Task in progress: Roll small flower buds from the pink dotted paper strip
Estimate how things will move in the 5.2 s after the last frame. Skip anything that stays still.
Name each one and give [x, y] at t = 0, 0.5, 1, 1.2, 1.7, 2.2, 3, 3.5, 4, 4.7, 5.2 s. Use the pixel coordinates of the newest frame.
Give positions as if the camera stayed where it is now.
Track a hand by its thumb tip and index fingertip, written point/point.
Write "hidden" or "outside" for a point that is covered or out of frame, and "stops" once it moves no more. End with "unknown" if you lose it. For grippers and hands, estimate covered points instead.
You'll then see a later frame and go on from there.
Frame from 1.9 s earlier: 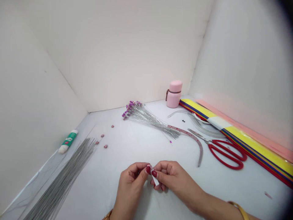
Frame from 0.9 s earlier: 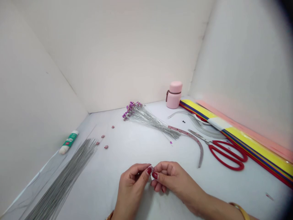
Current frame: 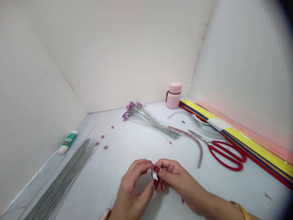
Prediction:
left hand: [151, 178]/[155, 168] [151, 175]/[158, 169] [152, 171]/[153, 170] [150, 170]/[151, 168] [152, 170]/[153, 171] [153, 173]/[154, 171] [153, 170]/[153, 168] [153, 171]/[155, 168] [153, 170]/[154, 169] [153, 173]/[156, 171] [155, 173]/[157, 174]
right hand: [155, 166]/[154, 176] [155, 176]/[158, 184] [153, 176]/[154, 183] [152, 174]/[154, 182] [154, 181]/[153, 184] [152, 177]/[154, 183] [155, 170]/[156, 171] [155, 173]/[155, 171] [155, 171]/[157, 172] [156, 171]/[158, 170] [155, 171]/[158, 169]

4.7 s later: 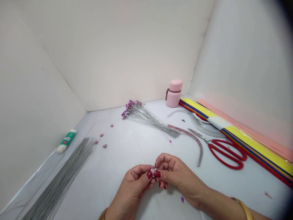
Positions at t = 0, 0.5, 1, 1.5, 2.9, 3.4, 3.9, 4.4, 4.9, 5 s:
left hand: [153, 172]/[155, 171] [155, 172]/[157, 174] [154, 170]/[157, 174] [155, 174]/[157, 172] [150, 172]/[155, 168] [155, 175]/[157, 176] [153, 174]/[155, 171] [154, 174]/[155, 174] stops
right hand: [155, 171]/[158, 169] [155, 171]/[158, 168] [155, 170]/[155, 168] [156, 165]/[157, 167] [154, 170]/[157, 182] [154, 166]/[156, 181] [155, 169]/[156, 182] [154, 170]/[156, 186] [154, 174]/[156, 187] [155, 171]/[157, 184]

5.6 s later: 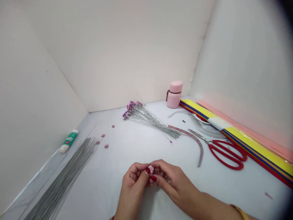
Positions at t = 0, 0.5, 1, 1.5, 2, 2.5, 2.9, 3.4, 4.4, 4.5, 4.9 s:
left hand: [152, 169]/[152, 171] [151, 168]/[151, 171] [152, 173]/[155, 169] [152, 176]/[157, 173] [151, 177]/[155, 176] [152, 171]/[153, 170] [152, 175]/[154, 171] [151, 178]/[155, 178] [151, 177]/[157, 170] [151, 177]/[157, 171] [152, 176]/[156, 174]
right hand: [156, 175]/[151, 175] [154, 175]/[149, 172] [156, 172]/[148, 171] [156, 171]/[148, 170] [157, 174]/[149, 175] [155, 170]/[148, 174] [155, 169]/[151, 174] [157, 177]/[151, 179] [156, 171]/[149, 170] stops

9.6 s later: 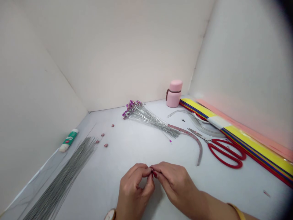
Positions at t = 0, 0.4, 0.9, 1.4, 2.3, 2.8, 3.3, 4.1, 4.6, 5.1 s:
small pink folded paper bud: [152, 170] [151, 167] [151, 168] [151, 167] [152, 170] [150, 168] [150, 166] [151, 168] [123, 119] [123, 119]
left hand: [148, 174]/[153, 175] [148, 173]/[155, 170] [149, 175]/[153, 172] [148, 173]/[153, 170] [149, 175]/[156, 173] [147, 174]/[149, 163] [149, 170]/[148, 161] [150, 165]/[153, 169] [127, 152]/[125, 145] [133, 159]/[136, 152]
right hand: [159, 173]/[150, 174] [157, 168]/[148, 167] [158, 171]/[149, 169] [158, 170]/[149, 165] [159, 174]/[154, 181] [158, 172]/[150, 175] [157, 168]/[149, 167] [154, 166]/[152, 175] [168, 151]/[163, 153] [186, 135]/[184, 134]

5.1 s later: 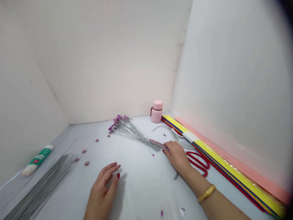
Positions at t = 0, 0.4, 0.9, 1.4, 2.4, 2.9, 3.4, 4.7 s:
bunch of pink dotted paper strips: [165, 148] [144, 185] [145, 199] [163, 164] [167, 155] stops
single pink dotted paper strip: hidden hidden hidden [118, 180] [121, 198] [134, 186] [135, 184] [135, 205]
left hand: [117, 176]/[120, 169] [133, 184]/[133, 186] [134, 182]/[135, 197] [118, 173]/[117, 180] [121, 174]/[122, 171] [137, 189]/[137, 186] [130, 190]/[135, 187] [135, 184]/[134, 191]
right hand: [165, 148]/[164, 147] [138, 180]/[143, 183] [134, 190]/[139, 193] [154, 152]/[155, 156] [133, 203]/[122, 204] [145, 177]/[140, 180] [136, 183]/[136, 191] [138, 182]/[135, 176]

